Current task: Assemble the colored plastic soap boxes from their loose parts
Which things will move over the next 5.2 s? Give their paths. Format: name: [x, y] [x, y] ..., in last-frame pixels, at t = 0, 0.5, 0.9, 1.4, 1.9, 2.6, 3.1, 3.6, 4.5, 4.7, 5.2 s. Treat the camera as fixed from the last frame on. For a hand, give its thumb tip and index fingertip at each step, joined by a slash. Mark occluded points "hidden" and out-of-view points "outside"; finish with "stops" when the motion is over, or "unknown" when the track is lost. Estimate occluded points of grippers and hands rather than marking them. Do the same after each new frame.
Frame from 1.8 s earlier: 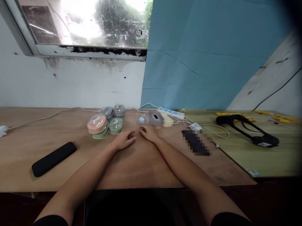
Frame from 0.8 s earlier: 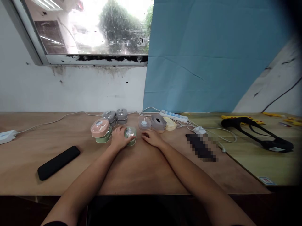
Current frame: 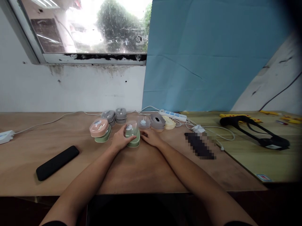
green soap box base: [134, 139] [132, 137] [136, 137] [135, 136] [134, 135] [132, 134] [130, 128] [136, 132] [133, 128] [131, 127] [128, 128]
clear soap box lid: [131, 129] [133, 126] [139, 130] [141, 121] [143, 120] stops
cream soap drain tray: hidden hidden hidden hidden hidden hidden hidden [139, 134] [135, 133] [134, 133] [158, 123]
left hand: [135, 136]/[127, 124] [137, 140]/[126, 120] [137, 140]/[134, 123] [139, 145]/[137, 133] [139, 145]/[137, 135] [138, 144]/[131, 132] [129, 129]/[129, 129] [131, 134]/[132, 140] [125, 126]/[131, 136] [123, 125]/[129, 132] [116, 123]/[124, 126]
right hand: [142, 135]/[139, 132] [135, 140]/[131, 134] [134, 144]/[132, 138] [146, 129]/[141, 124] [146, 127]/[145, 120] [142, 131]/[140, 124] [139, 135]/[137, 126] [145, 129]/[144, 127] [145, 130]/[146, 130] [145, 131]/[143, 128] unknown

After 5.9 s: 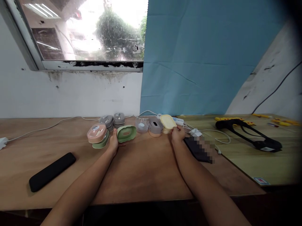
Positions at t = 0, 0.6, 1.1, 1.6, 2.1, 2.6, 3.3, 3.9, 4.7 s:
green soap box base: [126, 134] [127, 133] [126, 134] [125, 135] [153, 116] [156, 120] stops
pink soap box base: [97, 135] [97, 135] [97, 135] [97, 135] [97, 135] [97, 135] [97, 135] [96, 133] [103, 129]
clear soap box lid: [96, 130] [96, 130] [96, 130] [96, 130] [96, 130] [96, 130] [96, 130] [96, 129] [104, 125]
left hand: [115, 129]/[122, 131] [116, 129]/[122, 130] [110, 130]/[124, 131] [109, 129]/[124, 134] [109, 129]/[123, 132] [109, 129]/[124, 133] [122, 133]/[121, 132] [107, 129]/[101, 126] [110, 130]/[107, 124]
right hand: [174, 127]/[175, 125] [173, 126]/[174, 125] [147, 134]/[145, 128] [136, 144]/[133, 140] [156, 128]/[154, 124] [157, 126]/[154, 124] [152, 129]/[150, 127] [147, 133]/[143, 132] [147, 133]/[143, 132]

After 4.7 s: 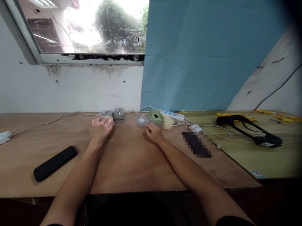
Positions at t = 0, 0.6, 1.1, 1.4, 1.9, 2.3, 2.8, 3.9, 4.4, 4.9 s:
pink soap box base: [104, 124] [129, 128] [134, 127] [132, 137] [131, 144] [133, 144] [133, 144] [129, 137] [129, 133] [129, 134]
clear soap box lid: [105, 120] [125, 126] [122, 127] [115, 127] [128, 126] [140, 119] stops
cream soap drain tray: hidden [133, 128] [137, 126] [132, 132] [130, 140] [133, 140] [133, 141] [129, 132] [129, 130] [130, 130]
left hand: [111, 125]/[107, 120] [130, 129]/[130, 124] [125, 127]/[123, 125] [113, 126]/[116, 122] [124, 128]/[121, 121] [132, 133]/[131, 128] [132, 134]/[133, 132] [133, 144]/[122, 127] [134, 137]/[122, 123] [134, 137]/[122, 123]
right hand: [147, 128]/[143, 127] [131, 143]/[132, 126] [135, 135]/[134, 125] [134, 144]/[132, 133] [134, 137]/[132, 132] [144, 125]/[142, 123] [144, 126]/[144, 120] [134, 142]/[133, 133] [135, 137]/[137, 136] [137, 134]/[137, 136]

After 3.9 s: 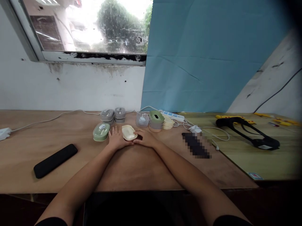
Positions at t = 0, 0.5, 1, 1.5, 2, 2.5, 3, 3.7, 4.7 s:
cream soap drain tray: [129, 132] [129, 129] [130, 129] [130, 129] [133, 129] [132, 128] [144, 115] [175, 113] [170, 118]
left hand: [133, 144]/[122, 126] [134, 136]/[123, 122] [134, 137]/[123, 123] [133, 138]/[124, 122] [134, 139]/[126, 123] stops
right hand: [134, 141]/[133, 133] [135, 137]/[137, 136] [137, 134]/[137, 135] [137, 138]/[137, 139] [140, 137]/[140, 138] [140, 133]/[138, 132] [152, 124]/[150, 122] [176, 119]/[176, 120] [171, 120]/[177, 118]

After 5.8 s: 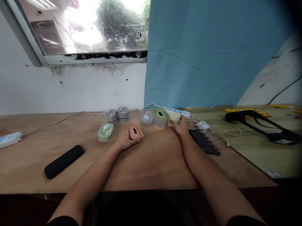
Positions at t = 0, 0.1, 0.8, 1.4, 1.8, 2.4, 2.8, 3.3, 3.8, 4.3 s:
pink soap box base: [135, 132] [136, 132] [136, 132] [136, 130] [135, 127] [145, 113] [145, 115] [146, 112] [162, 108] [164, 110]
left hand: [139, 141]/[130, 123] [139, 141]/[130, 124] [139, 141]/[132, 124] [139, 139]/[132, 127] [138, 136]/[130, 125] [127, 127]/[120, 118] [127, 128]/[122, 120] [128, 129]/[125, 123] stops
right hand: [171, 120]/[180, 114] [171, 121]/[181, 114] [172, 120]/[180, 114] [175, 116]/[178, 111] [141, 134]/[138, 129] [148, 121]/[147, 119] [145, 125]/[147, 115] [148, 121]/[148, 119] [167, 116]/[169, 114] [167, 116]/[169, 113]

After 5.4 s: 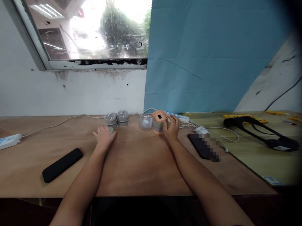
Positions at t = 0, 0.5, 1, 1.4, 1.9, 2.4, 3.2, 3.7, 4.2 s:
green soap box base: [109, 132] [134, 141] [138, 141] [134, 135] [132, 134] [133, 134] [133, 134] [130, 132] [131, 129]
clear soap box lid: [108, 129] [135, 137] [139, 136] [135, 131] [143, 125] [146, 121] stops
left hand: [116, 131]/[110, 128] [138, 149]/[135, 131] [137, 148]/[132, 130] [133, 138]/[124, 122] [131, 136]/[126, 124] [131, 136]/[126, 125] [132, 136]/[126, 124] [129, 133]/[123, 124] [127, 131]/[122, 123]
right hand: [165, 121]/[167, 115] [136, 140]/[133, 133] [138, 145]/[136, 130] [138, 141]/[138, 128] [142, 129]/[142, 129] [148, 124]/[146, 126] [143, 129]/[141, 128] [138, 136]/[138, 139] [137, 138]/[138, 134]

